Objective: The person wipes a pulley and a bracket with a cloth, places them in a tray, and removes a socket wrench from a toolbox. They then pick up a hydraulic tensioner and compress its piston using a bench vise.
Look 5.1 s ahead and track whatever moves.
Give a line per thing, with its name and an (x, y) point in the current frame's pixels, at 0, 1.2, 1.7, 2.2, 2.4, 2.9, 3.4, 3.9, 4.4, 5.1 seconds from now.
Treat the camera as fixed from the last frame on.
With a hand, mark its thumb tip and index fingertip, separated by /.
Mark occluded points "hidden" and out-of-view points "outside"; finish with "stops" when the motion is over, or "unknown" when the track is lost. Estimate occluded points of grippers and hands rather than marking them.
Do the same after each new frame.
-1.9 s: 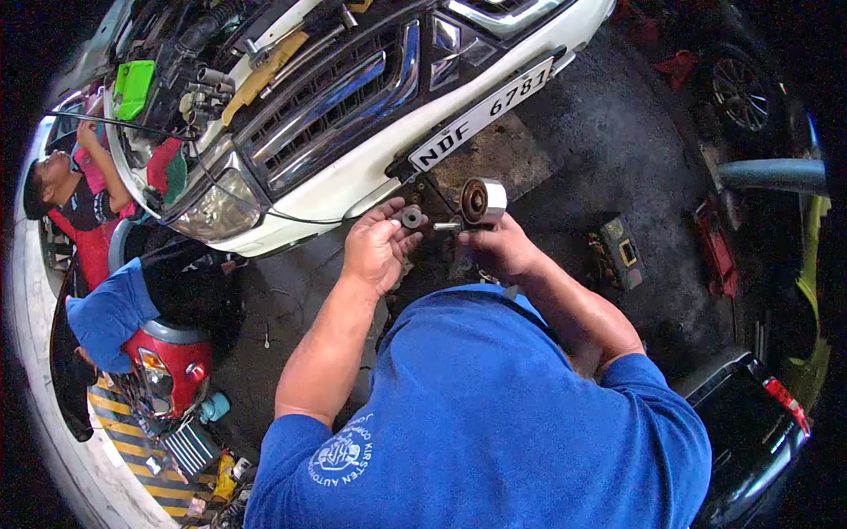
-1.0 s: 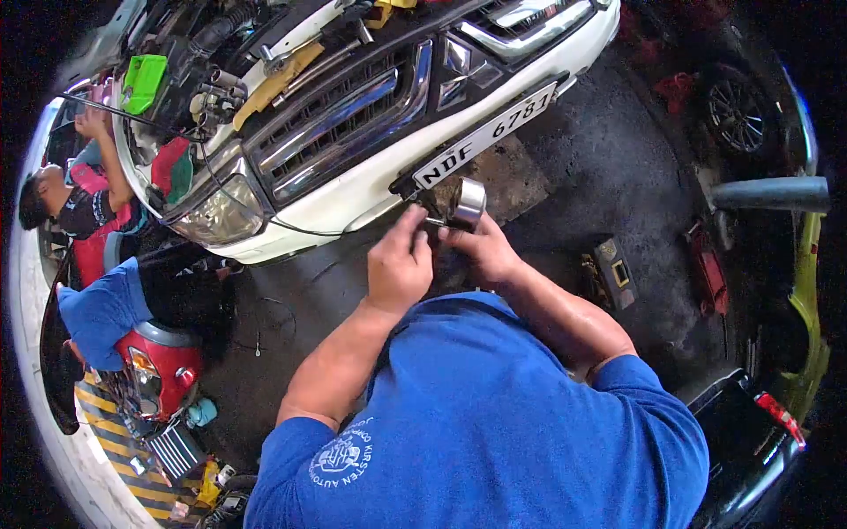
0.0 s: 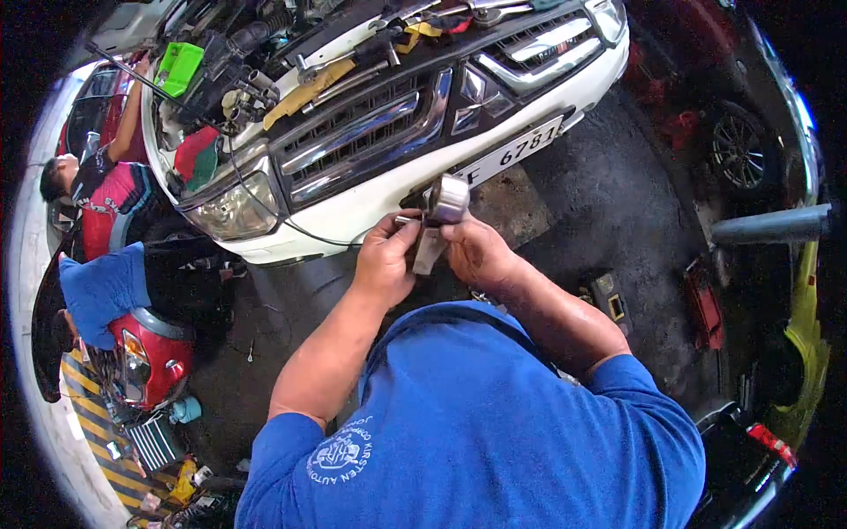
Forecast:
metal tensioner pulley with bracket: (443, 209) (266, 181) (139, 155) (153, 55) (165, 56) (172, 58) hidden hidden hidden (161, 72)
left hand: (417, 227)/(425, 214) (270, 207)/(264, 176) (143, 165)/(132, 158) (155, 64)/(150, 51) (164, 63)/(167, 46) (163, 64)/(169, 55) (161, 62)/(165, 55) (175, 56)/(178, 55) (172, 65)/(176, 52) (158, 73)/(158, 71)
right hand: (446, 240)/(432, 219) (270, 194)/(275, 158) (235, 186)/(242, 147) (274, 159)/(292, 130) (287, 154)/(306, 128) (292, 147)/(312, 119) (302, 157)/(320, 131) (291, 159)/(312, 139) (300, 164)/(319, 139) (305, 186)/(324, 159)

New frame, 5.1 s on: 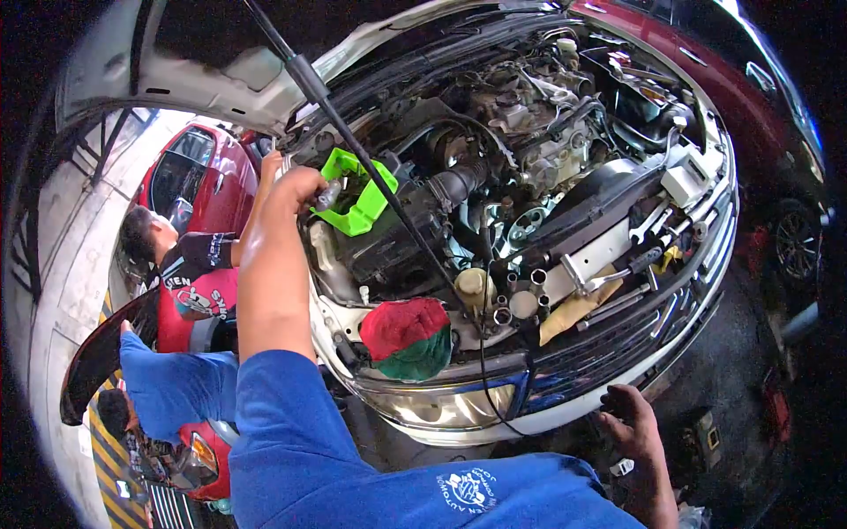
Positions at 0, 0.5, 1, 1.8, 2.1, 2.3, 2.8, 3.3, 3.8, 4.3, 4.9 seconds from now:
silver hydraulic tensioner: (327, 196) (315, 246) (595, 434) (677, 464) (660, 434) (651, 421) (683, 425) (708, 432) (729, 437) (746, 441) hidden
red and green cloth: (406, 339) (406, 339) (406, 339) (406, 339) (414, 327) (402, 328) (681, 379) (746, 399) (752, 399) (762, 426) (765, 409)
left hand: (325, 186)/(323, 182) (303, 242)/(302, 218) (587, 434)/(595, 405) (566, 426)/(558, 418) (430, 342)/(412, 330) (412, 339)/(401, 331) (679, 382)/(690, 373) (747, 432)/(754, 407) (746, 387)/(752, 396) (758, 412)/(767, 413) (756, 424)/(762, 414)
right hand: (602, 418)/(613, 390) (598, 425)/(607, 395) (631, 461)/(620, 438) (682, 471)/(678, 453) (669, 439)/(661, 416) (658, 431)/(654, 404) (677, 457)/(690, 435) (753, 418)/(744, 406) (758, 432)/(756, 421) (786, 430)/(778, 415) (768, 421)/(759, 419)

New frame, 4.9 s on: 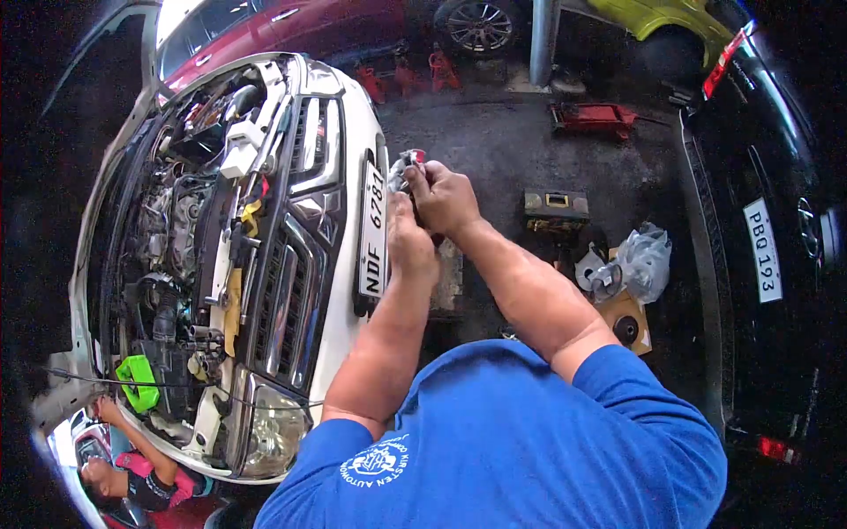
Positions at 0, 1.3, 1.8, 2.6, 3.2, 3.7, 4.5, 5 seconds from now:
silver hydraulic tensioner: hidden hidden hidden hidden hidden (499, 220) (488, 201) (492, 212)
red and green cloth: (409, 169) (471, 221) (498, 239) (509, 252) (510, 238) (518, 225) (489, 208) (510, 220)
left hand: (393, 194)/(410, 176) (436, 187)/(446, 214) (471, 198)/(470, 220) (487, 220)/(489, 238) (489, 214)/(504, 228) (461, 215)/(476, 207) (493, 195)/(501, 195) (495, 183)/(510, 203)
right hand: (413, 170)/(420, 179) (465, 198)/(466, 208) (506, 229)/(501, 219) (527, 257)/(518, 248) (512, 258)/(502, 230) (520, 183)/(503, 197) (497, 218)/(490, 217) (538, 269)/(533, 264)

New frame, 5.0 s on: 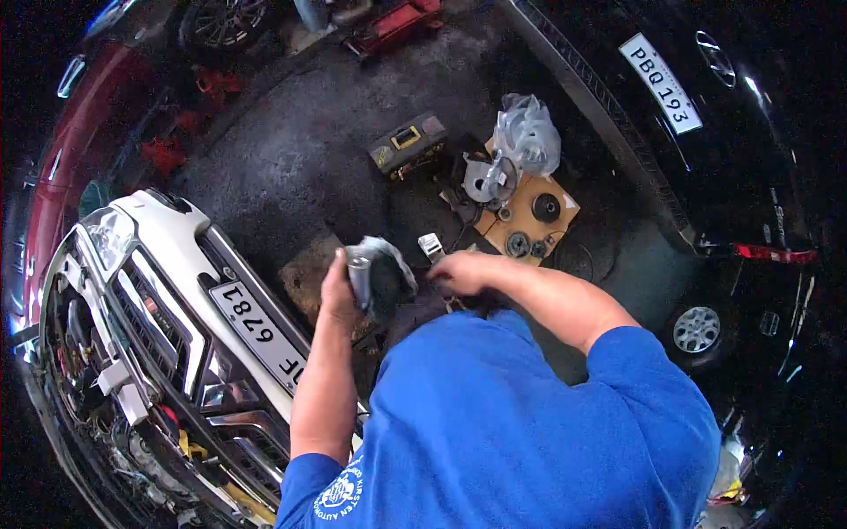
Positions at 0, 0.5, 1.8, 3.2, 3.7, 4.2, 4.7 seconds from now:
silver hydraulic tensioner: (359, 279) (407, 279) (336, 227) (388, 180) (383, 151) (376, 162) (287, 185)
red and green cloth: (384, 275) (428, 279) (348, 226) (397, 176) (392, 146) (383, 159) (299, 188)
bunch of keys on a carabiner: (451, 303) hidden (501, 312) (468, 165) (462, 134) (477, 152) (468, 115)
black and yellow toolbox: (408, 145) (408, 145) (408, 145) (408, 146) (407, 117) stops
left hand: (339, 247)/(370, 248) (404, 238)/(438, 253) (349, 217)/(354, 231) (387, 170)/(386, 170) (383, 136)/(376, 140) (379, 154)/(376, 155) (294, 181)/(286, 182)
right hand: (444, 286)/(434, 279) (483, 296)/(442, 287) (480, 196)/(471, 196) (439, 136)/(441, 133) (438, 114)/(441, 112) (449, 118)/(448, 120) (431, 118)/(431, 114)

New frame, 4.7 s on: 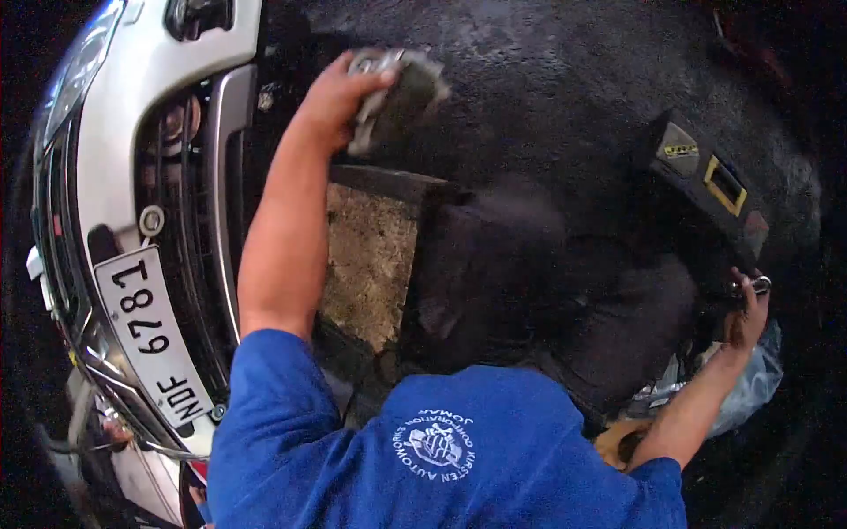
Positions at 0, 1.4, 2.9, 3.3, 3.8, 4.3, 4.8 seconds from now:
bunch of keys on a carabiner: (749, 286) (759, 296) (717, 296) (695, 296) (696, 274) hidden hidden
black and yellow toolbox: (708, 192) (708, 192) (731, 212) (699, 183) (701, 184) (711, 190) (715, 196)
left hand: (393, 77)/(388, 60) (732, 287)/(730, 278) (762, 275)/(751, 272) (698, 244)/(683, 235) (707, 251)/(690, 241) (710, 248)/(700, 259) (710, 245)/(700, 255)
right hand: (747, 279)/(752, 269) (758, 307)/(774, 291) (731, 287)/(731, 280) (710, 283)/(706, 280) (694, 275)/(693, 276) (702, 266)/(701, 265) (705, 268)/(704, 268)

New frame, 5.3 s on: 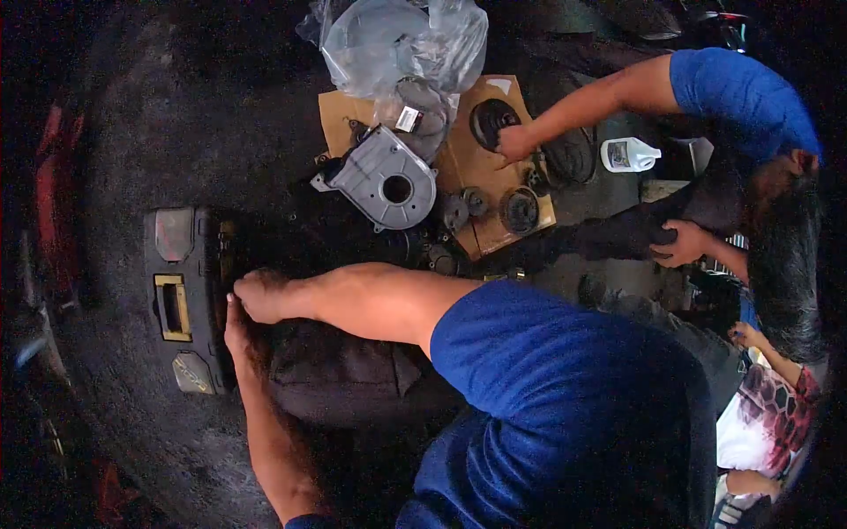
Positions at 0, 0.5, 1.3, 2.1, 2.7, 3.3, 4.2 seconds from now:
bunch of keys on a carabiner: hidden hidden (232, 240) (252, 256) (267, 281) (291, 300) (288, 381)
small brass padlock: hidden hidden hidden hidden (263, 282) (282, 282) (270, 355)
black tool tray with sockets: hidden hidden hidden hidden (188, 309) (178, 304) (158, 372)
left hand: (229, 297)/(249, 284) (248, 317)/(244, 315) (243, 365)/(225, 383) (192, 384)/(199, 396) (140, 361)/(137, 368) (178, 308)/(164, 301) (155, 378)/(144, 370)
right hand: (244, 303)/(248, 298) (245, 307)/(257, 304) (240, 259)/(242, 248) (255, 262)/(249, 251) (254, 255)/(253, 262) (290, 293)/(276, 275) (282, 377)/(262, 341)

